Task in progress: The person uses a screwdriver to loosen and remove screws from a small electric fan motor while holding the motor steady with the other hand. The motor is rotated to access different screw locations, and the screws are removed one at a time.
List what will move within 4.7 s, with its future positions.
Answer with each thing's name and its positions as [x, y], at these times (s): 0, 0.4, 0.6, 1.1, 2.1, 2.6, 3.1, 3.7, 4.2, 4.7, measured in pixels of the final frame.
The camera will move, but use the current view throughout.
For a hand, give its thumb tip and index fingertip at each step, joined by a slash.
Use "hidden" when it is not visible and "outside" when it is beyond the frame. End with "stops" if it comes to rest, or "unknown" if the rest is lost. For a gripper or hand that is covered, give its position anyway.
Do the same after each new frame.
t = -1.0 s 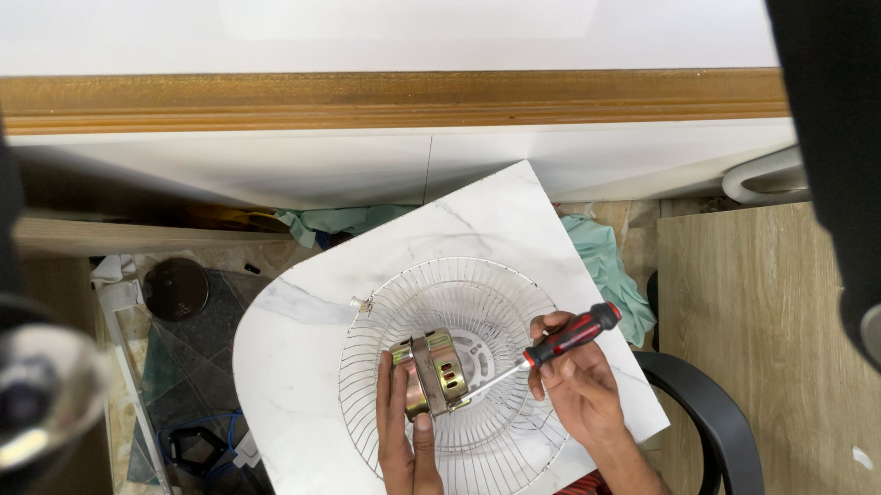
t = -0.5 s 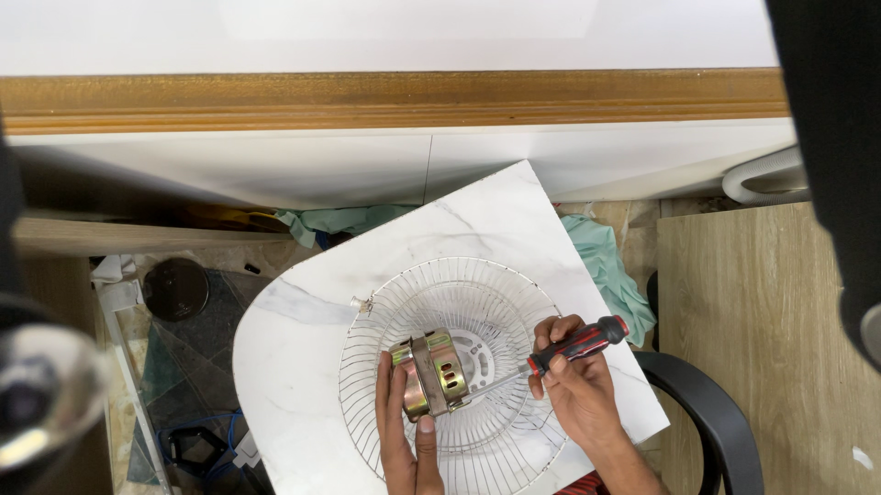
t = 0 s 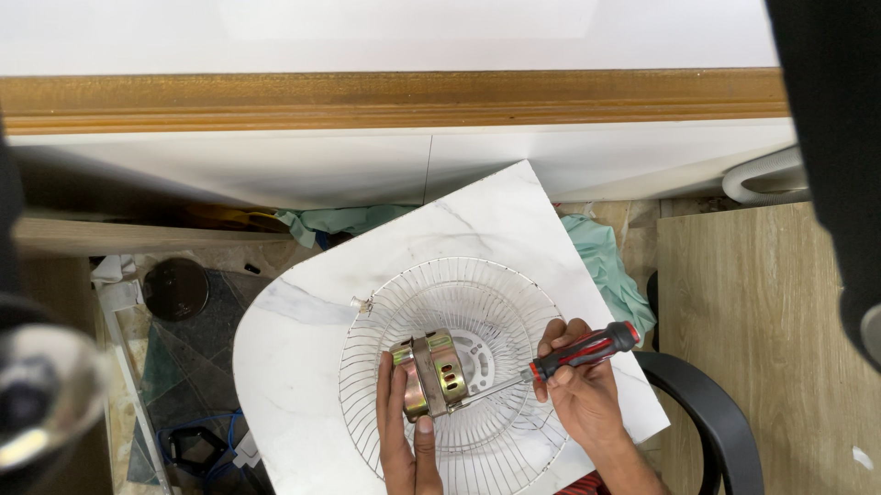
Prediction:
brass-colored metal fan motor: [428, 375] [426, 375] [424, 374] [402, 369] stops
red and black screwdriver: [559, 360] [577, 371] [584, 372] [555, 365] [542, 387] [540, 372] [538, 381] [535, 376] [534, 363] [537, 373]
right hand: [559, 370]/[559, 347] [608, 364]/[585, 352] [612, 367]/[591, 355] [580, 373]/[566, 350] [545, 413]/[555, 366] [541, 399]/[553, 349] [537, 393]/[551, 359] [539, 382]/[550, 346] [543, 391]/[551, 345] [539, 383]/[549, 351]

